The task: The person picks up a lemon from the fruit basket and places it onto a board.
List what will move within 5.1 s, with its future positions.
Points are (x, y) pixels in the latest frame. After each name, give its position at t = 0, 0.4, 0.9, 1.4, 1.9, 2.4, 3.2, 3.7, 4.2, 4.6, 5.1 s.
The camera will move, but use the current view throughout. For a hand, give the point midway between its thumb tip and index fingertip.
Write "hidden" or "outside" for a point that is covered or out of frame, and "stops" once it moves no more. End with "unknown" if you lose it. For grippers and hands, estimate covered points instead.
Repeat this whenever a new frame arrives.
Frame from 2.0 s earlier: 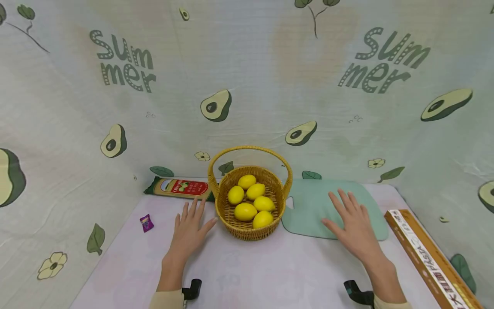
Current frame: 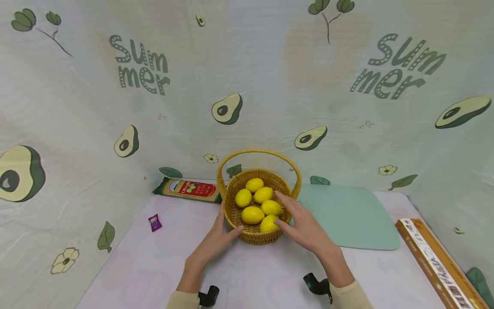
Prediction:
yellow lemon: (272, 208) (272, 208) (272, 208) (267, 206) (267, 205) (272, 203) (292, 204) (317, 210) (319, 214) (315, 205) (314, 195)
right hand: (277, 210) (271, 204) (265, 208) (266, 208) (266, 209) (269, 207) (288, 208) (312, 215) (316, 217) (316, 209) (317, 198)

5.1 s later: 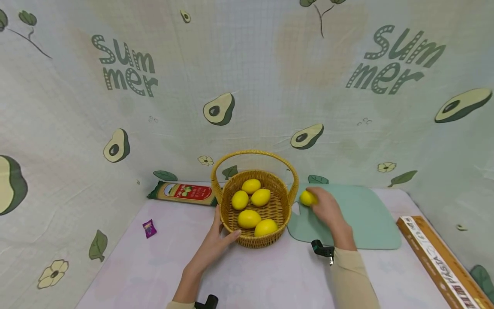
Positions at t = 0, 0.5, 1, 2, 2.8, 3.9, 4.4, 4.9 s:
yellow lemon: (266, 227) (266, 227) (266, 227) (266, 227) (266, 227) (263, 226) (263, 222) (266, 217)
right hand: (315, 198) (313, 192) (314, 190) (318, 186) (291, 209) (263, 228) (264, 223) (268, 219)

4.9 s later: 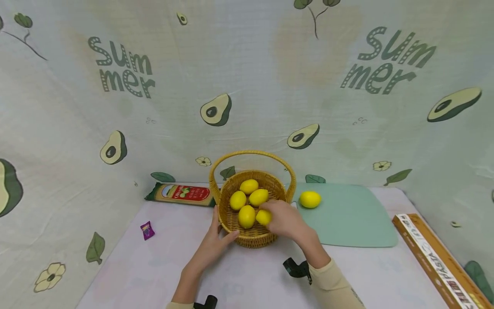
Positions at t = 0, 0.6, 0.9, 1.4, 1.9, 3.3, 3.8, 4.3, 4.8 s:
yellow lemon: (264, 217) (276, 210) (288, 212) (305, 216) (313, 221) (311, 209) (311, 206) (312, 208) (314, 210)
right hand: (266, 218) (277, 211) (289, 214) (306, 217) (315, 223) (316, 211) (317, 208) (319, 208) (313, 206)

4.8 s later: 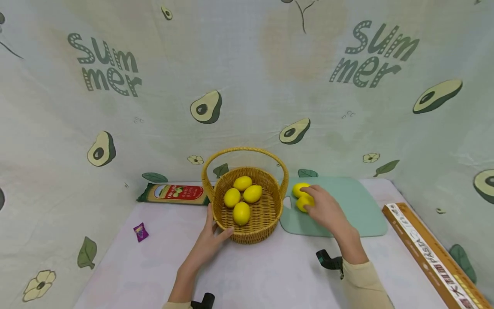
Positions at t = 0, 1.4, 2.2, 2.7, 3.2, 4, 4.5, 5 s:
yellow lemon: (242, 214) (240, 213) (241, 214) (243, 216) (244, 218) (256, 212) (270, 209) (288, 210)
right hand: (306, 200) (247, 217) (240, 216) (241, 217) (240, 220) (253, 214) (267, 210) (285, 211)

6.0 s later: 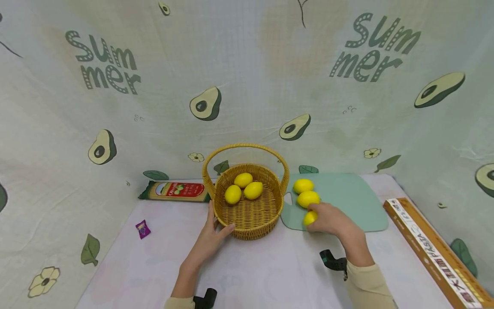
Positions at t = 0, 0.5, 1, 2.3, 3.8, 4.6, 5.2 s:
yellow lemon: (311, 220) (311, 211) (309, 209) (315, 215) stops
yellow lemon: (253, 191) (253, 191) (253, 191) (253, 191) (251, 191) (253, 206) (256, 207)
right hand: (313, 223) (314, 211) (312, 210) (302, 204) (250, 193) (255, 205) (258, 207)

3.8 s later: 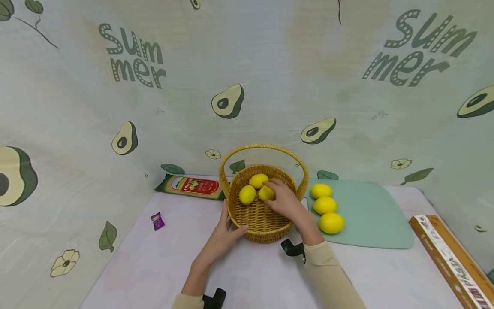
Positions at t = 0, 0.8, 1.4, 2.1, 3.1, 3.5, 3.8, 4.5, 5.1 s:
yellow lemon: (266, 193) (267, 208) (271, 210) (278, 208) (309, 207) (324, 201) (334, 197) (352, 193) (348, 193)
right hand: (265, 194) (269, 208) (273, 210) (280, 209) (311, 209) (326, 204) (337, 199) (357, 195) (355, 194)

